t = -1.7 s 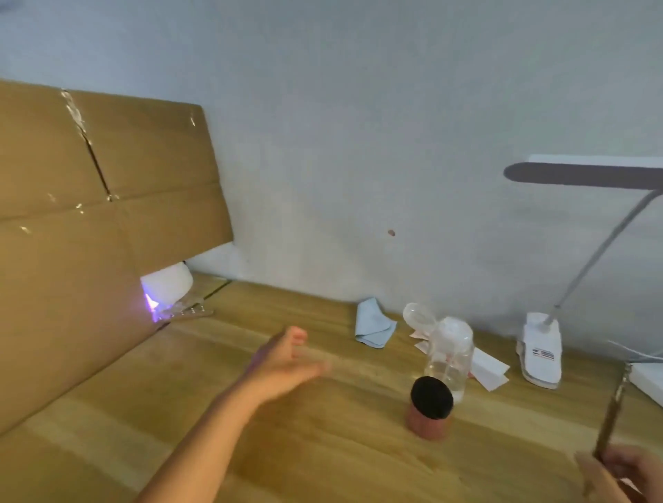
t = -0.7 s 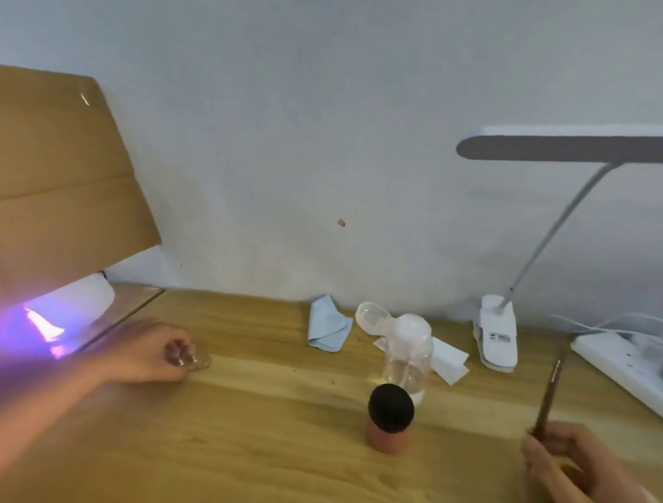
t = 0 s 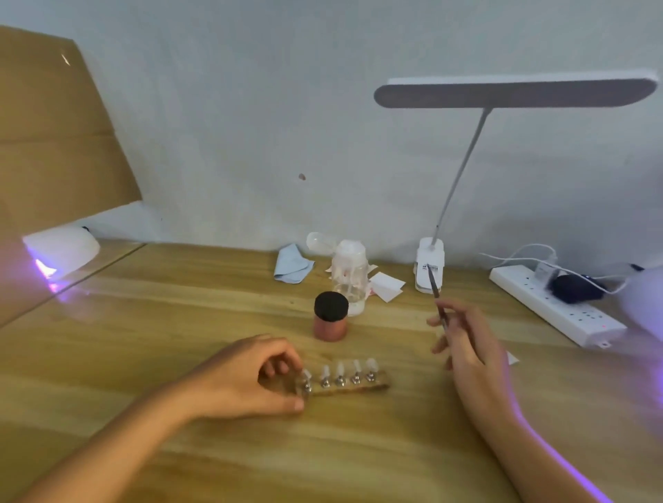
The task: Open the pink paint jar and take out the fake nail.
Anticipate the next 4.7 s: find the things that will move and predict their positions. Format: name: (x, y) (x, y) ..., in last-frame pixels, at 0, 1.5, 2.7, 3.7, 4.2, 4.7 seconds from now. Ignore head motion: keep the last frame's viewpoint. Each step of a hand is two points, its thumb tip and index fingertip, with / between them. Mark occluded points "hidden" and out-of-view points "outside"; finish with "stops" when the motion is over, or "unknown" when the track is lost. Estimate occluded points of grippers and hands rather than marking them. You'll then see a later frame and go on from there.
nail art brush: (443, 316) (500, 333) (471, 339) (474, 339) (445, 353) (467, 339)
wooden nail stand: (342, 385) (398, 354) (387, 351) (401, 356) (408, 352) (408, 355)
fake nail on metal holder: (372, 370) (411, 331) (416, 340) (411, 331) (411, 328) (388, 350)
left hand: (305, 406)/(304, 371) (381, 369)/(366, 355) (360, 358)/(364, 342) (394, 388)/(383, 352) (354, 349)/(366, 322) (353, 338)/(329, 300)
right hand: (451, 319)/(435, 302) (471, 315)/(462, 319) (452, 350)/(448, 325) (438, 351)/(446, 321) (389, 381)/(432, 331) (430, 360)/(450, 318)

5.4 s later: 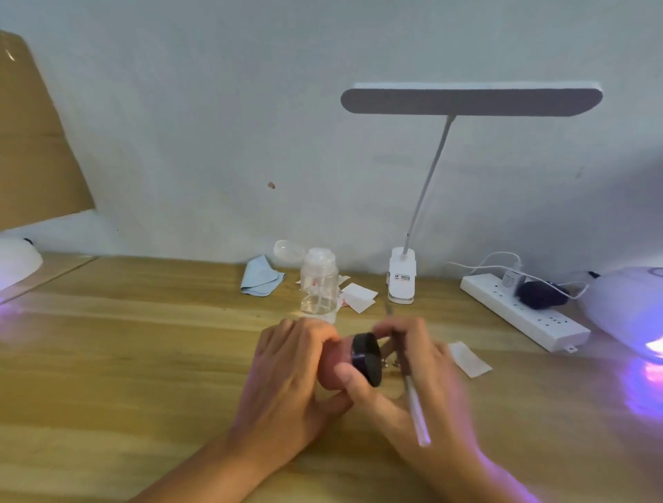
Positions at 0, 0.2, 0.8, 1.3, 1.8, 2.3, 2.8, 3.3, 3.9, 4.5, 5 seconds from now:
nail art brush: (406, 373) (432, 375) (542, 353) (427, 375) (425, 376) (412, 373) (432, 378) (427, 380) (418, 368) (484, 384) (426, 373)
pink paint jar: (337, 363) (358, 381) (312, 329) (300, 329) (298, 329) (298, 329) (298, 329) (298, 329) (299, 330) (349, 376) (355, 391)
black jar lid: (367, 359) (395, 353) (499, 366) stops
wooden nail stand: (392, 366) (392, 366) (392, 366) (375, 369) (373, 364) (387, 368) (382, 387) (376, 386) (361, 374) (379, 374) (379, 374)
fake nail on metal holder: (356, 364) (354, 362) (351, 356) (353, 359) (354, 359) (397, 378) (414, 376) (409, 374) (393, 364) stops
left hand: (361, 383)/(335, 340) (388, 402)/(363, 356) (329, 352)/(304, 318) (301, 350)/(287, 310) (340, 374)/(335, 332) (336, 386)/(343, 359) (352, 384)/(357, 362) (348, 375)/(351, 367) (311, 351)/(285, 304) (366, 406)/(350, 349) (371, 422)/(358, 353)
right hand: (342, 376)/(374, 338) (371, 363)/(393, 334) (503, 340)/(513, 337) (398, 392)/(414, 352) (371, 404)/(412, 352) (381, 398)/(403, 352) (412, 392)/(411, 355) (407, 386)/(402, 354) (388, 385)/(402, 349) (437, 355)/(438, 332) (385, 387)/(384, 379)

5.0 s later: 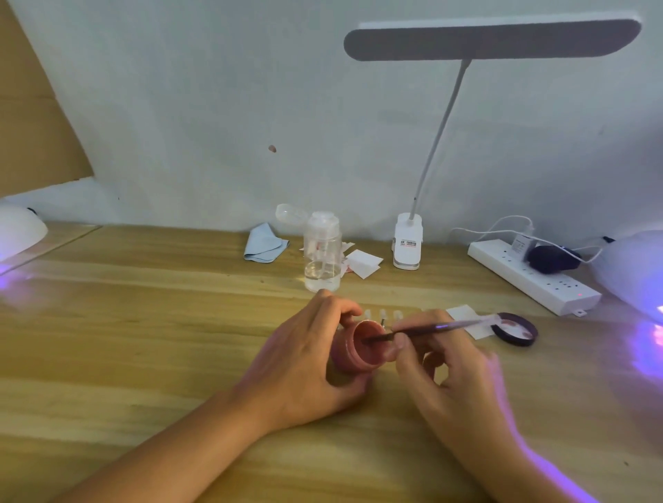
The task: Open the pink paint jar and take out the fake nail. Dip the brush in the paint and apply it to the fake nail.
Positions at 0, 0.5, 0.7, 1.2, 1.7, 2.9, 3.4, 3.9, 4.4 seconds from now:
nail art brush: (433, 329) (422, 332) (426, 335) (501, 276) (488, 310) (491, 321) (490, 322) (435, 341) (403, 341)
pink paint jar: (359, 347) (361, 345) (362, 343) (319, 291) (295, 293) stops
wooden nail stand: (385, 327) (385, 327) (385, 327) (385, 327) (385, 327) (368, 330) (368, 331) stops
fake nail on metal holder: (398, 316) (398, 316) (398, 316) (398, 316) (398, 316) (397, 319) (397, 320) (399, 329) (394, 331)
left hand: (375, 377)/(363, 311) (377, 374)/(364, 310) (376, 374)/(365, 311) (335, 312)/(302, 269) (297, 309)/(278, 275) (344, 344)/(343, 324) (345, 344)/(344, 324) (345, 343)/(348, 321) (345, 343)/(351, 322)
right hand: (391, 343)/(389, 335) (394, 347)/(380, 332) (395, 346)/(382, 333) (479, 252)/(462, 268) (438, 292)/(443, 299) (435, 312)/(439, 316) (432, 314)/(436, 320) (403, 328)/(405, 310) (401, 346)/(398, 327)

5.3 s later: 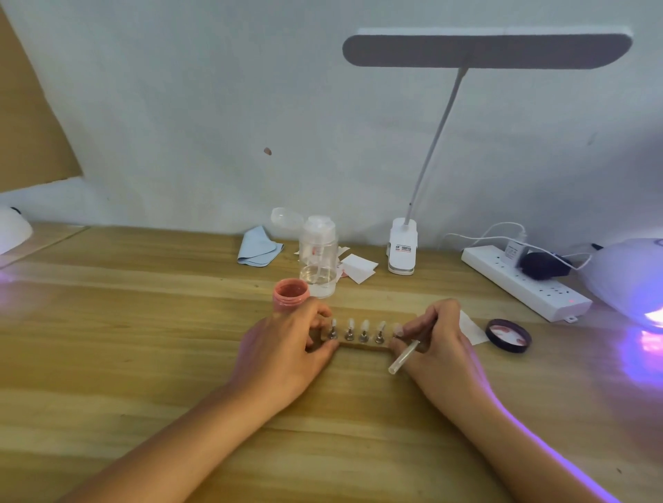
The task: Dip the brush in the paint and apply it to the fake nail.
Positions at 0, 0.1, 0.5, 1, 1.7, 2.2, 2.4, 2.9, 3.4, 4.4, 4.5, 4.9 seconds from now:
nail art brush: (420, 340) (423, 341) (409, 355) (406, 363) (419, 294) (316, 270) (346, 271) (422, 347) (420, 350) (365, 279) (369, 285) (385, 295)
wooden nail stand: (364, 342) (366, 342) (375, 321) (363, 319) stops
fake nail on metal holder: (398, 333) (401, 336) (393, 347) (374, 343) (337, 334) (329, 337) stops
left hand: (341, 340)/(332, 313) (341, 338)/(333, 311) (352, 307)/(347, 294) (356, 355)/(371, 340) (334, 337)/(344, 339) (328, 343)/(336, 342) (330, 342)/(338, 342) (333, 344)/(339, 342) (332, 345)/(340, 340) (330, 343)/(339, 339) stops
right hand: (394, 344)/(421, 328) (403, 343)/(425, 326) (392, 361)/(408, 345) (370, 351)/(397, 340) (380, 271)/(374, 270) (298, 275)/(300, 285) (324, 267)/(323, 271) (371, 332)/(378, 340) (369, 333)/(377, 340) (339, 270)/(335, 278) (341, 277)/(335, 285) (359, 283)/(342, 285)

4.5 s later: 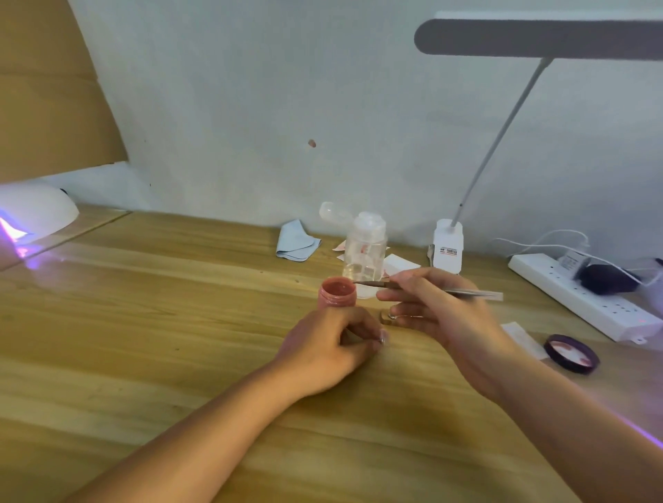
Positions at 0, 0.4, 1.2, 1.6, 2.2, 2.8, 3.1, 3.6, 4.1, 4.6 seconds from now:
nail art brush: (428, 289) (449, 301) (484, 372) (482, 372) (492, 372) (489, 366) (490, 367) stops
right hand: (398, 279)/(388, 286) (420, 286)/(400, 288) (420, 351)/(430, 353) (421, 354)/(429, 352) (423, 351)/(436, 354) (427, 345)/(438, 352) (427, 348)/(439, 353) (418, 349)/(434, 351) (428, 350)/(440, 354) (430, 348)/(440, 352)

